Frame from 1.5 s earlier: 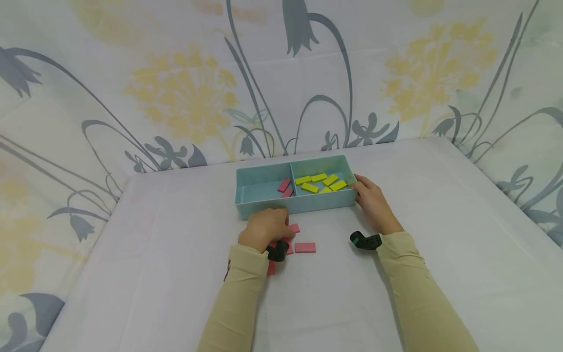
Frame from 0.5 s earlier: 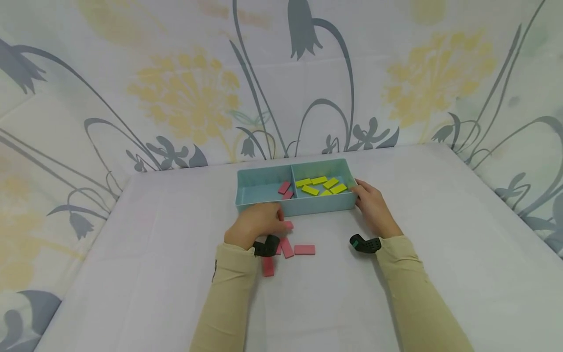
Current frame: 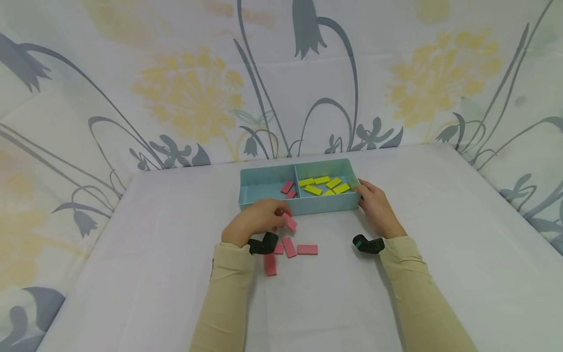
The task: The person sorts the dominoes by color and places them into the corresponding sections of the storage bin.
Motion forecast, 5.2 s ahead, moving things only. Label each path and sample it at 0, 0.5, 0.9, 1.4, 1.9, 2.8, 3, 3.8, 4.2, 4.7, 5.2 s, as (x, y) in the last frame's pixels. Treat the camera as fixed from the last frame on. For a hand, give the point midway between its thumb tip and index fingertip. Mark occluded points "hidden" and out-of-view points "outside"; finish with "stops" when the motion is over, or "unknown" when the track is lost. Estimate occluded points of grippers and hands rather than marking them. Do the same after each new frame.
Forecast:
pink domino: (289, 222) (287, 214) (285, 197) (281, 191) stops
left hand: (290, 219) (287, 210) (285, 192) (279, 187) (279, 189) (282, 196) (282, 196) (279, 192) (276, 185) (283, 192) (301, 207)

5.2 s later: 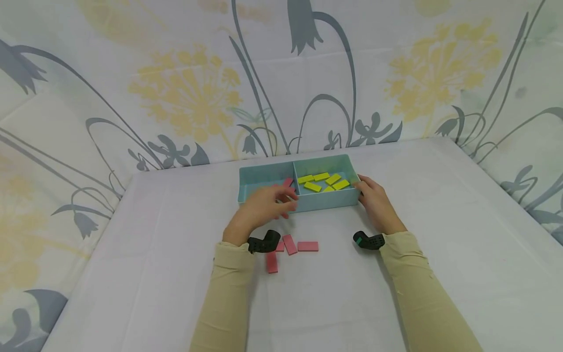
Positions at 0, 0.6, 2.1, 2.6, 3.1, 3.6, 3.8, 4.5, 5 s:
pink domino: (308, 246) (308, 246) hidden (305, 246) (304, 245) (305, 244) (304, 243) (304, 246) (297, 242)
left hand: (300, 204) (318, 220) (318, 244) (316, 238) (314, 234) (314, 233) (313, 233) (313, 235) (304, 230)

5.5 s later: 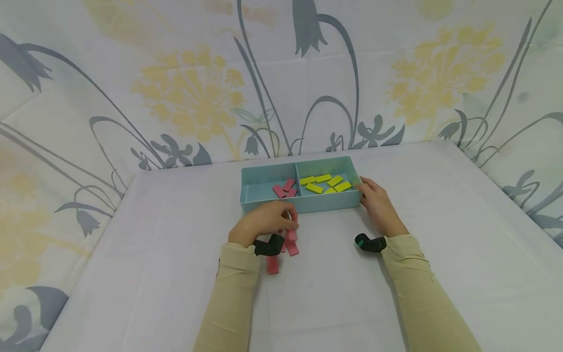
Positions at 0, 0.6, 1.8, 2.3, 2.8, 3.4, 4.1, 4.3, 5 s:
pink domino: (292, 234) (296, 232) (287, 211) (273, 185) (269, 186) (269, 190) (267, 195) stops
left hand: (299, 226) (299, 224) (287, 203) (272, 185) (267, 184) (270, 187) (272, 185) (272, 184) (272, 189)

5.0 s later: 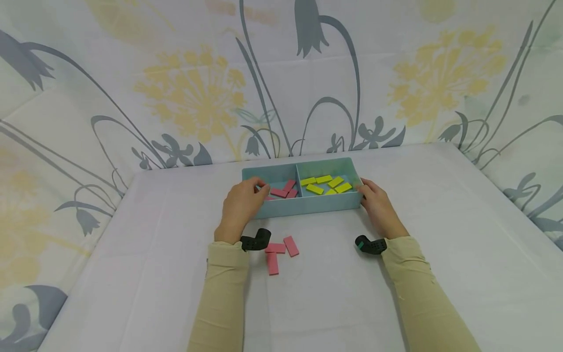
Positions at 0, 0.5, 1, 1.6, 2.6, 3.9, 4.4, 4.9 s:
left hand: (272, 190) (283, 206) (288, 217) (291, 225) (297, 233) (301, 230) (300, 231) (296, 224)

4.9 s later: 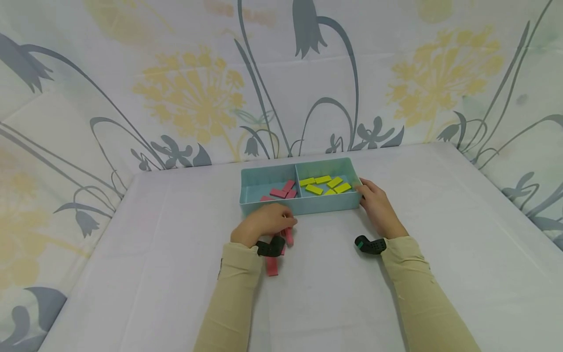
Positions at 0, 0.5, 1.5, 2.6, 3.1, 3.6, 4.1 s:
pink domino: (289, 237) (284, 226) (280, 205) (275, 181) stops
left hand: (296, 225) (291, 218) (283, 196) (276, 182) stops

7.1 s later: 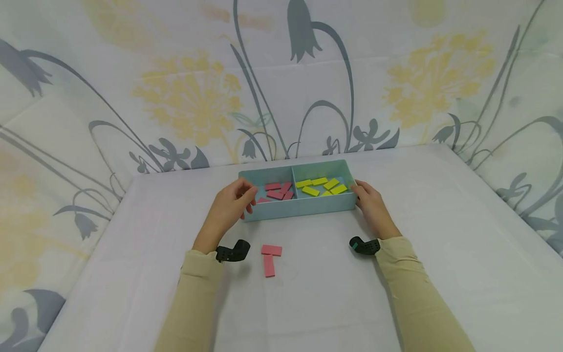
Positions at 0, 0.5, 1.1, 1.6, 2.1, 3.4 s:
pink domino: (272, 250) (272, 250) (272, 250) (272, 250) (273, 250) (269, 234)
left hand: (261, 193) (267, 218) (268, 235) (269, 244) (270, 247) (264, 234)

